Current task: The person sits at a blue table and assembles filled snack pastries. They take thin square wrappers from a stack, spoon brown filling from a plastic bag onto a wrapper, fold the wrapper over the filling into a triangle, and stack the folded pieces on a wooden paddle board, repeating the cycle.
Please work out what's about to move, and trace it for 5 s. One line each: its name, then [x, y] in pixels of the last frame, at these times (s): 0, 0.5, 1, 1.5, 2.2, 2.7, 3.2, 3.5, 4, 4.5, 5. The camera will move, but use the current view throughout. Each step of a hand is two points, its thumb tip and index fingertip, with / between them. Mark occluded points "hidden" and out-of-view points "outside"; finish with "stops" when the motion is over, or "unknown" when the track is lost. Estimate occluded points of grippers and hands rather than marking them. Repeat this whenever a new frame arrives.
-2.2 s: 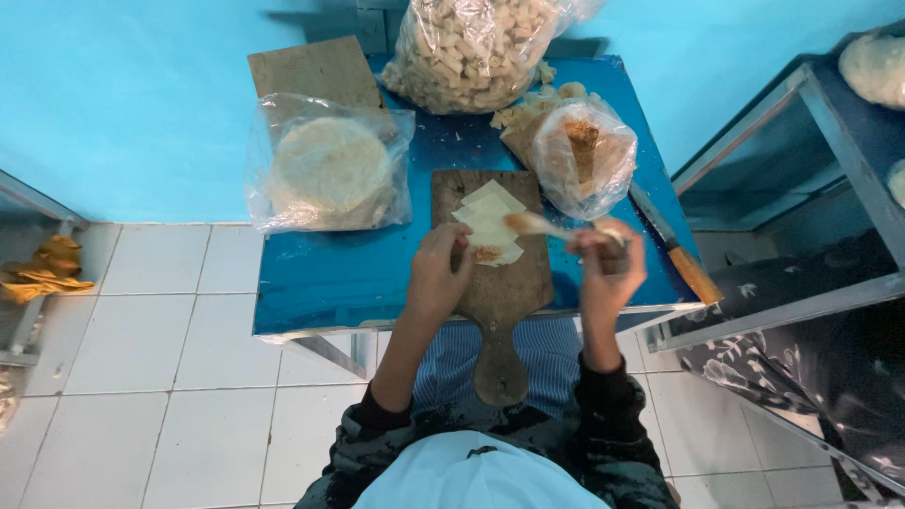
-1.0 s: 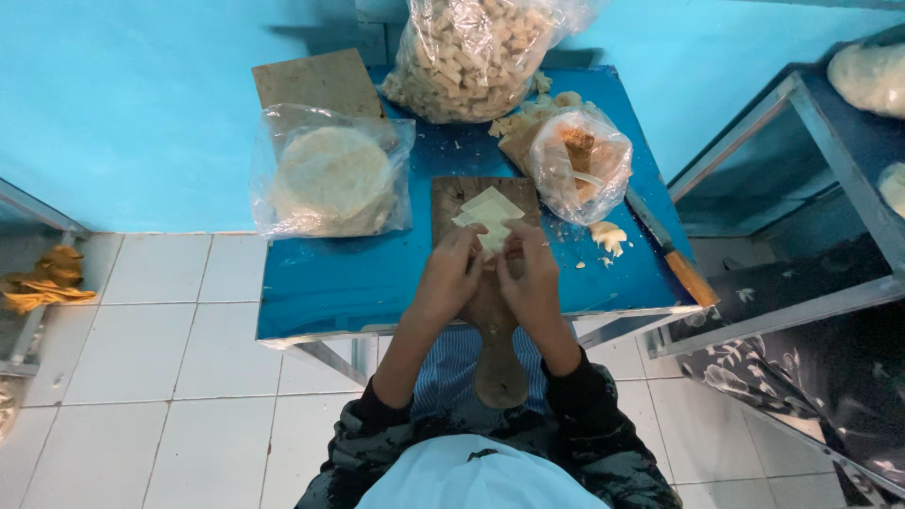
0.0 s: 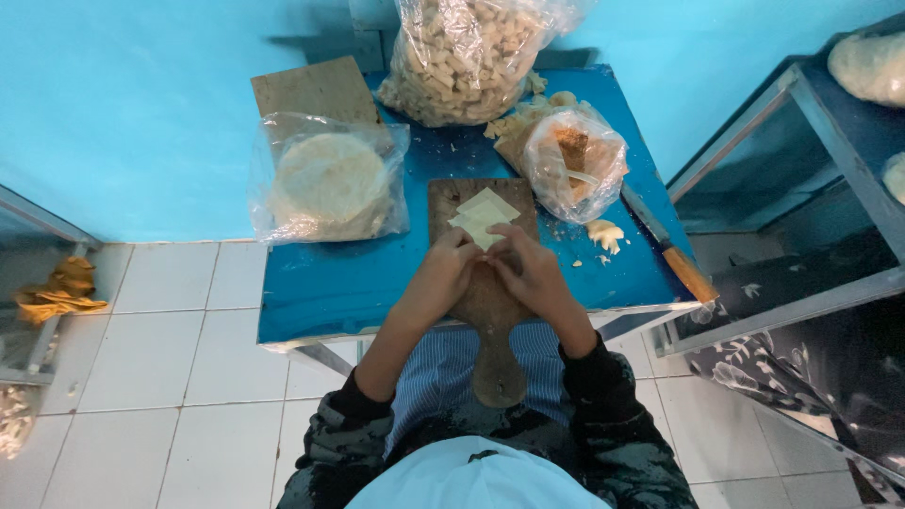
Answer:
left hand: [477, 259]/[481, 253] [473, 244]/[476, 240] [481, 251]/[476, 244] [474, 244]/[477, 238] stops
right hand: [492, 263]/[492, 227] [492, 248]/[489, 212] [490, 249]/[488, 213] [496, 242]/[485, 202] [501, 261]/[486, 233] [509, 273]/[480, 244] [509, 280]/[483, 248] [504, 281]/[480, 248] [497, 278]/[481, 248] [496, 281]/[484, 251] [492, 246]/[489, 217]

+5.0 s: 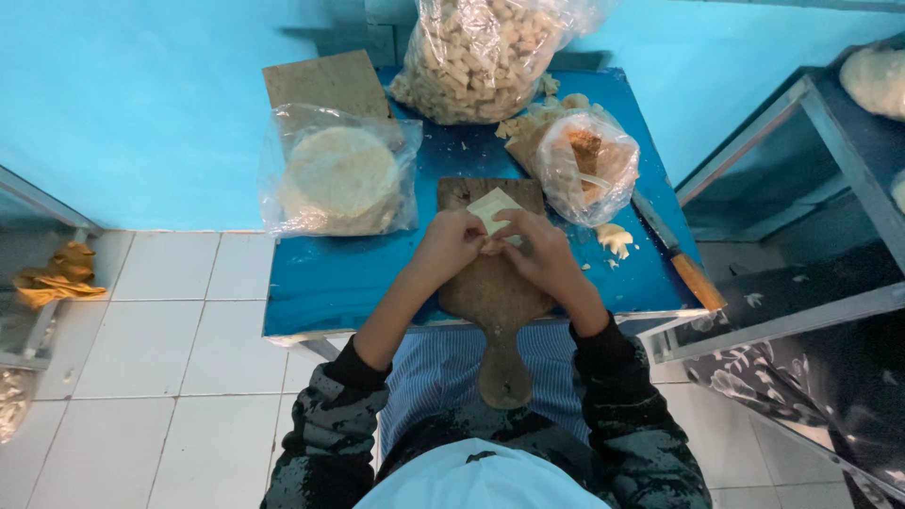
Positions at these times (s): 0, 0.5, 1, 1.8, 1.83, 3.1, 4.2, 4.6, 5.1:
thin pale square pastry wrapper: [491, 238] [491, 236] [492, 234] [488, 226] [488, 226] [501, 220] hidden hidden hidden
left hand: [484, 241]/[483, 235] [482, 242]/[482, 237] [483, 240]/[482, 234] [484, 246]/[472, 194] [483, 246]/[472, 194] [499, 229]/[505, 194] [487, 238]/[466, 214] [476, 237]/[463, 216] [471, 235]/[461, 218]
right hand: [500, 246]/[499, 217] [499, 244]/[494, 213] [500, 245]/[496, 216] [495, 229]/[494, 190] [496, 229]/[495, 189] [517, 224]/[517, 181] [592, 188]/[608, 173] [583, 166]/[589, 143] [595, 165]/[607, 147]

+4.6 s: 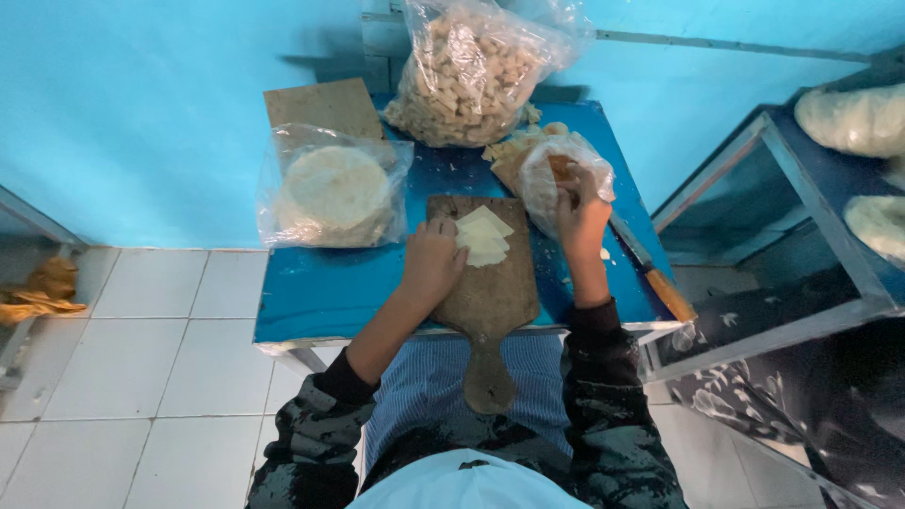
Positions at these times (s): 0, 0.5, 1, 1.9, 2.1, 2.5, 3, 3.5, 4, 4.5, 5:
small white plastic spoon: [570, 191] [575, 194] [583, 190] [494, 252] [491, 250] [521, 233] [569, 208] stops
left hand: [466, 253]/[453, 233] [462, 252]/[452, 236] [456, 251]/[454, 231] [455, 244]/[452, 229] [457, 244]/[452, 228] [458, 245]/[456, 227] [476, 247]/[478, 233] [476, 258]/[484, 240] [476, 259]/[480, 240] [475, 262]/[475, 256] [475, 265]/[478, 257]
right hand: [568, 188]/[573, 166] [579, 187]/[590, 171] [615, 191]/[630, 176] [532, 259]/[539, 241] [534, 265]/[529, 255] [563, 253]/[558, 246] [529, 241]/[541, 218] [503, 256]/[508, 227] [491, 259]/[502, 222] [492, 269]/[497, 232] [489, 264]/[491, 231]

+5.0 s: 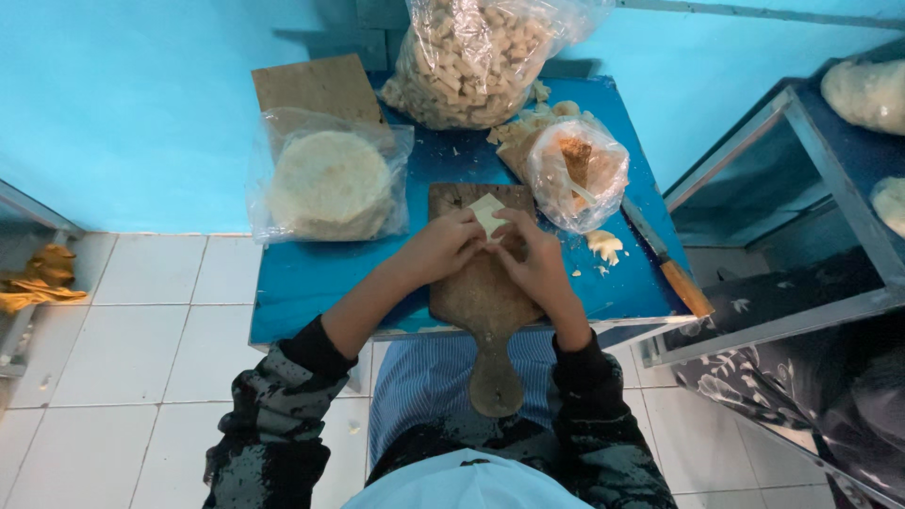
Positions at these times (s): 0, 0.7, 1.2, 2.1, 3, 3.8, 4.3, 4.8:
thin pale square pastry wrapper: [489, 235] [486, 230] [487, 232] [484, 235] [483, 236] [484, 213] [489, 205] outside
left hand: [479, 250]/[482, 242] [476, 239]/[479, 234] [477, 244]/[475, 238] [472, 245]/[473, 240] [473, 238]/[474, 231] [478, 221]/[475, 173] [497, 211]/[479, 159] [491, 204]/[477, 162]
right hand: [494, 250]/[496, 215] [494, 238]/[489, 196] [492, 242]/[494, 203] [493, 239]/[491, 204] [488, 239]/[485, 202] [496, 215]/[505, 179] [507, 210]/[527, 166] outside

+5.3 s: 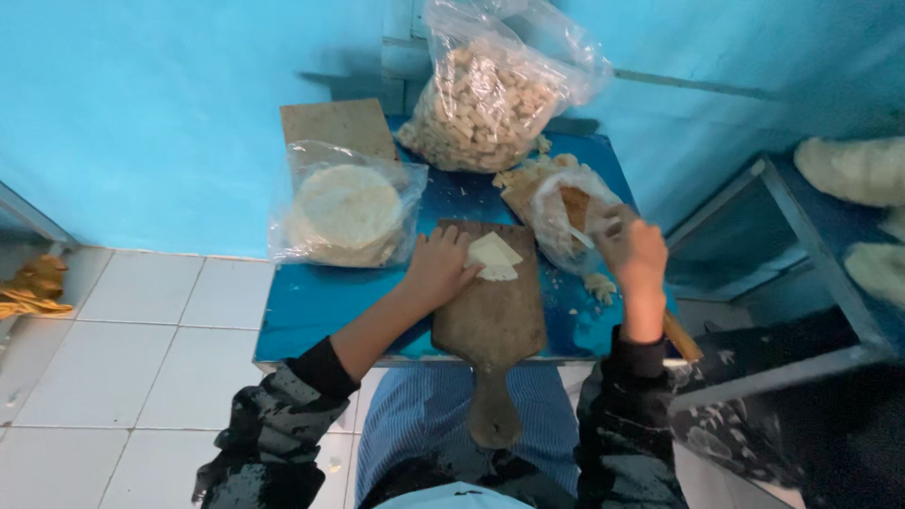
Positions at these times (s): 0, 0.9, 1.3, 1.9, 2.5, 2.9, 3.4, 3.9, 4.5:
small white plastic spoon: [578, 235] [583, 220] [591, 218] [521, 257] [501, 266] [600, 242] [579, 234] stops
left hand: [478, 269]/[466, 245] [472, 262]/[467, 243] [472, 266]/[470, 244] [472, 264]/[471, 249] [468, 264]/[467, 248] [475, 265]/[475, 247] [472, 271]/[477, 254] [471, 271]/[471, 247] [473, 277]/[482, 257]
right hand: [595, 229]/[606, 209] [573, 221]/[583, 194] [625, 217]/[649, 196] [563, 256]/[576, 234] [539, 280]/[538, 265] [621, 249]/[635, 227] [512, 259]/[511, 229] [507, 285]/[514, 249] [498, 277]/[520, 231]

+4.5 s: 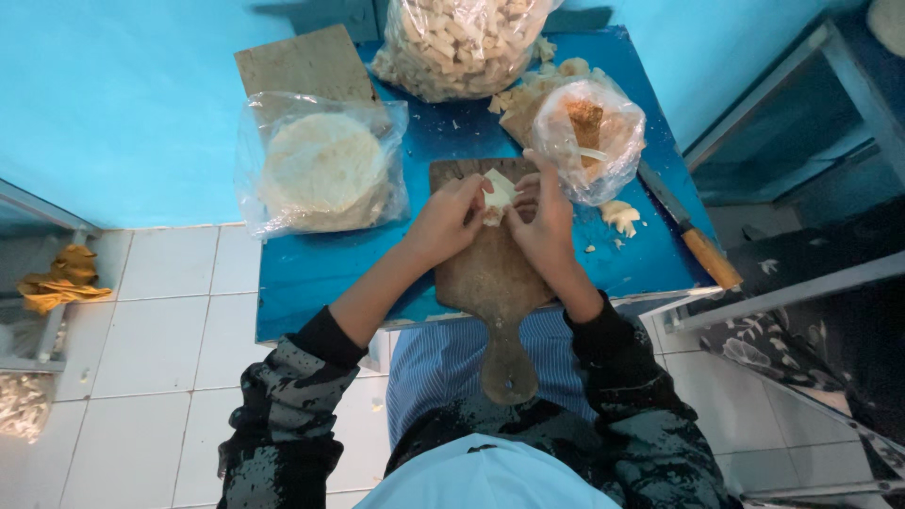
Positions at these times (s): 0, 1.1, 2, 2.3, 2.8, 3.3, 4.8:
thin pale square pastry wrapper: [496, 201] [490, 197] [491, 191] [493, 191] [490, 188] [493, 189] [496, 164]
left hand: [481, 213]/[488, 190] [480, 213]/[480, 206] [479, 199]/[481, 194] [483, 203]/[482, 198] [478, 193]/[482, 191] [480, 189]/[479, 186] [488, 172]/[487, 142]
right hand: [507, 209]/[526, 156] [497, 218]/[486, 165] [503, 200]/[501, 153] [498, 206]/[495, 158] [502, 195]/[497, 144] [495, 197]/[490, 152] [508, 169]/[518, 126]

